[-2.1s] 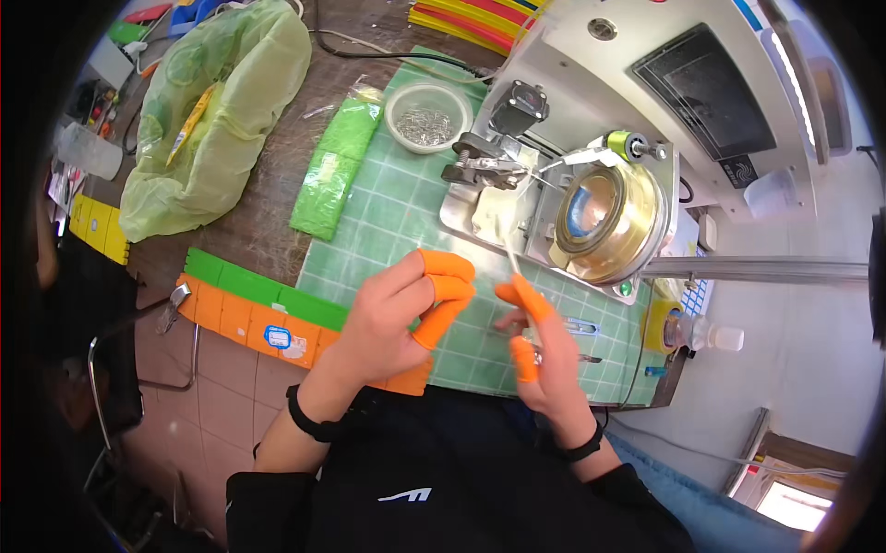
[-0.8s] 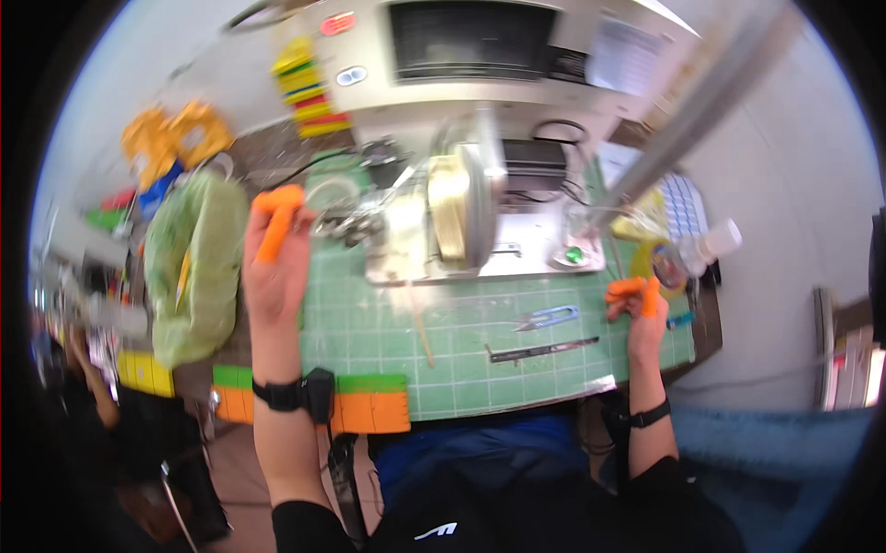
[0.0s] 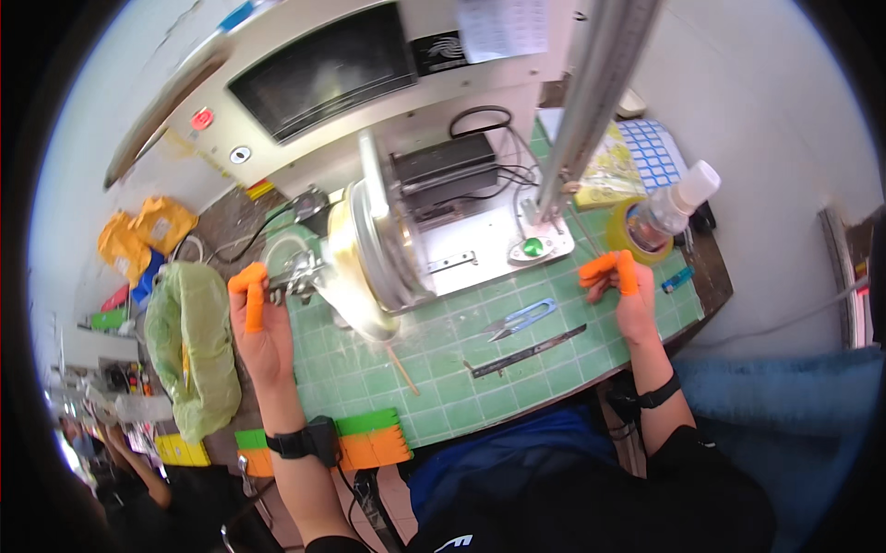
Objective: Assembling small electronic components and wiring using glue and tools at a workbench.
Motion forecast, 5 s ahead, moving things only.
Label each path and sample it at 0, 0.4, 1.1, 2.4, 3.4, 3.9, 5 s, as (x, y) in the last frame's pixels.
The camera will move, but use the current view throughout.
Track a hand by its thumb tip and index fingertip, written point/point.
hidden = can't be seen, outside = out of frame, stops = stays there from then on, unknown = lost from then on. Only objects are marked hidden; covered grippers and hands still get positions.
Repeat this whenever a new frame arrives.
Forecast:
left hand: (251, 293)/(250, 275) (257, 289)/(255, 271) (261, 283)/(261, 266) (266, 287)/(264, 268) (268, 280)/(268, 264) (282, 267)/(285, 251) (288, 270)/(287, 253)
right hand: (621, 256)/(586, 273) (618, 257)/(587, 273) (663, 175)/(645, 149) (607, 184)/(589, 157) (578, 432)/(589, 436) (574, 430)/(587, 439) (571, 436)/(577, 447)

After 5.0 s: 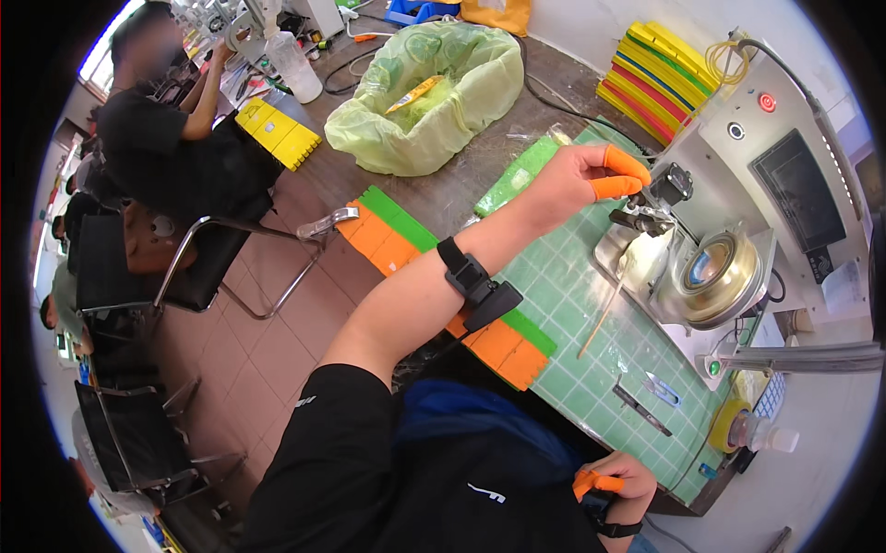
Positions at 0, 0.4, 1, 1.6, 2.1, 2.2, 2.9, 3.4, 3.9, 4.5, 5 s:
blue thread snips: (660, 390) (660, 390) (660, 390) (660, 390) (655, 408) (653, 412) (669, 281) (664, 275) (667, 274) (656, 411) (654, 415)
left hand: (635, 188)/(645, 179) (616, 185)/(630, 176) (605, 194)/(620, 179) (635, 206)/(649, 202) (669, 228)/(665, 228) (667, 227)/(663, 227) (668, 221)/(663, 223) (670, 222)/(666, 224) (670, 220)/(664, 222) (631, 206)/(642, 196) (478, 223)/(481, 217)
right hand: (598, 485)/(581, 495) (587, 485)/(567, 494) (586, 507)/(577, 505) (659, 409)/(670, 395) (649, 416)/(660, 401) (642, 416)/(651, 404) (684, 278)/(666, 273) (680, 274)/(662, 271) (681, 272)/(661, 270) (672, 404)/(637, 396) (667, 412)/(637, 413)

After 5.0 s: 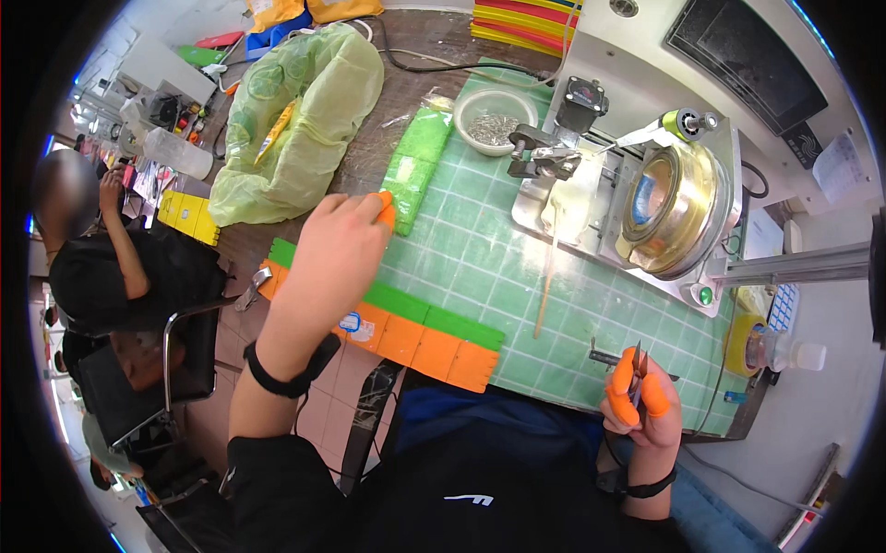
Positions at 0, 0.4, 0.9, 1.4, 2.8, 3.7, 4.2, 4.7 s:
blue thread snips: (637, 379) (646, 344) stops
translucent glue bottle with fine nozzle: hidden hidden hidden hidden hidden (849, 409) (784, 187) (754, 175)
thin wire piece with fine thread: hidden hidden hidden (585, 161) (574, 217) (593, 208) (605, 203) (602, 203)
left hand: (375, 237)/(377, 228) (312, 232)/(319, 188) (459, 208)/(496, 108) (521, 168)/(538, 151) (550, 215)/(567, 203) (562, 190)/(571, 176) (570, 196)/(578, 180) (574, 199)/(581, 186)
right hand: (651, 372)/(618, 379) (631, 349)/(632, 337) (590, 366)/(592, 318) (597, 170)/(585, 163) (564, 228)/(554, 217) unknown

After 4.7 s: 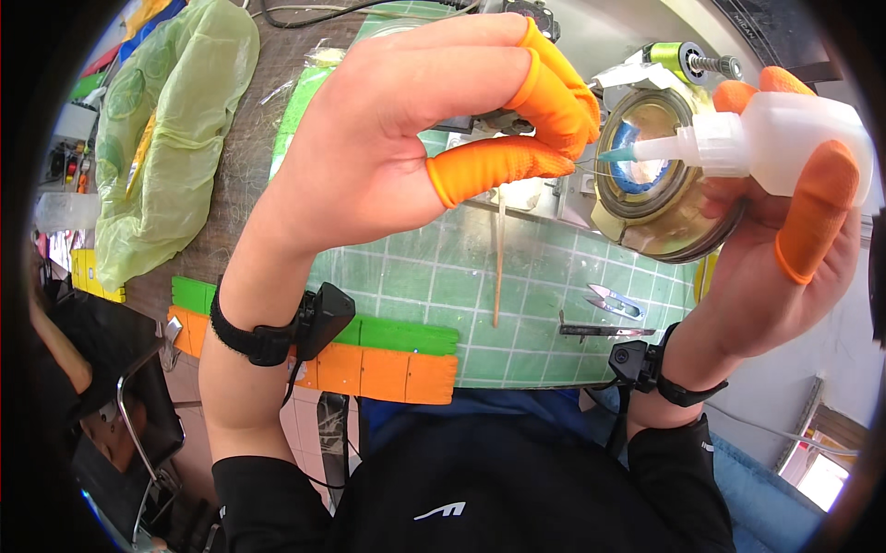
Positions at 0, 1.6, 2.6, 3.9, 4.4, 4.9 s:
long black metal tool: (606, 330) (606, 330) (606, 330) (616, 390) (838, 269) (770, 218)
thin wire piece with fine thread: (587, 171) hidden hidden hidden (581, 170) (583, 153)
left hand: (541, 166)/(554, 148) (436, 126)/(443, 110) (520, 175)/(522, 154) (526, 187)/(534, 164) (542, 171)/(543, 146) (547, 171)/(547, 142)
right hand: (831, 177)/(783, 106) (808, 394)/(817, 344) outside (610, 401)/(606, 377) (866, 305)/(861, 219) (710, 207)/(744, 159)

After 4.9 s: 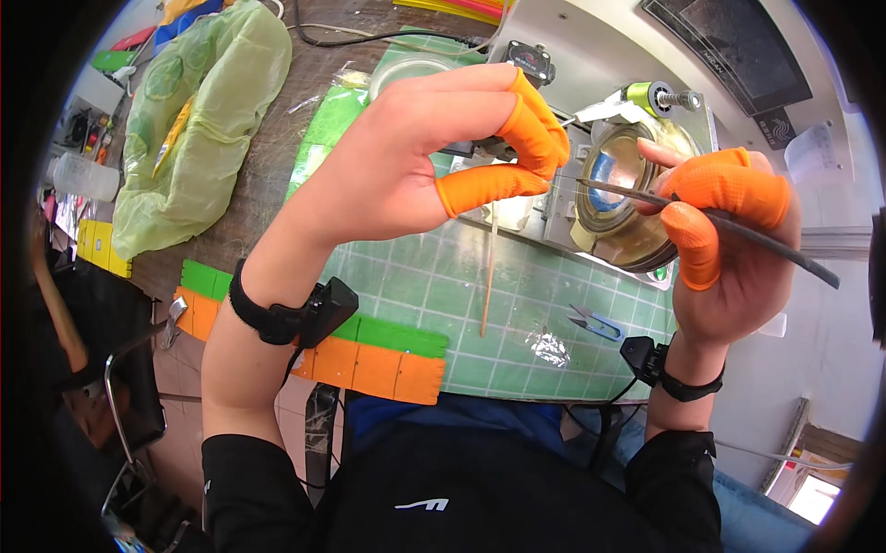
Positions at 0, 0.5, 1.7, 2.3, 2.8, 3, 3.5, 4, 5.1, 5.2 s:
long black metal tool: (713, 217) (762, 259) (588, 342) (588, 342) hidden hidden hidden hidden hidden hidden
left hand: (532, 191)/(533, 166) (533, 192)/(533, 167) (520, 209)/(525, 192) (520, 175)/(499, 160) outside (153, 522)/(137, 506) (354, 521)/(350, 525) (317, 494)/(299, 483) (326, 456)/(319, 425) (325, 450)/(319, 422)
right hand: (664, 215)/(695, 175) (645, 233)/(686, 183) (627, 332)/(639, 315) (721, 304)/(736, 296) (721, 342)/(740, 319) outside/(368, 499) (417, 428)/(398, 411) (380, 448)/(345, 429) (374, 449)/(369, 465) (370, 446)/(365, 460)

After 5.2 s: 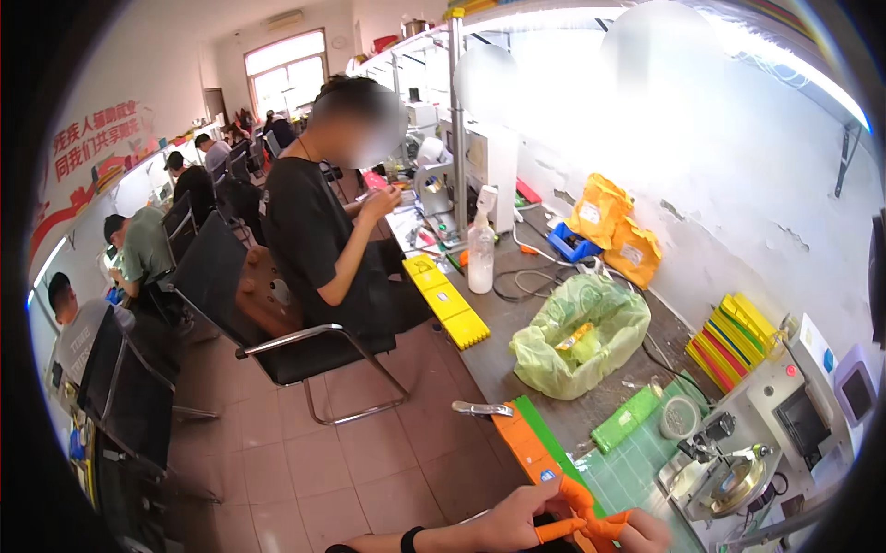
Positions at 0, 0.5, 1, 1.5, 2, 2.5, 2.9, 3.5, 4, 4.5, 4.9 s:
left hand: (579, 519)/(582, 508) (571, 514)/(586, 500) (561, 500)/(571, 492) (543, 488)/(546, 475) (430, 419)/(425, 407) (443, 423)/(442, 416) (514, 439)/(511, 432) (516, 444)/(516, 435) (480, 437)/(483, 432) (478, 419)/(488, 408) (495, 429)/(497, 420)
right hand: (597, 528)/(604, 526) (596, 516)/(599, 516) (586, 506)/(587, 504) (560, 505)/(570, 482) (570, 524)/(577, 479) (571, 520)/(577, 479) (571, 521)/(574, 483) (570, 522)/(573, 482) (559, 520)/(564, 483) (568, 527)/(572, 493) (568, 529)/(574, 489)

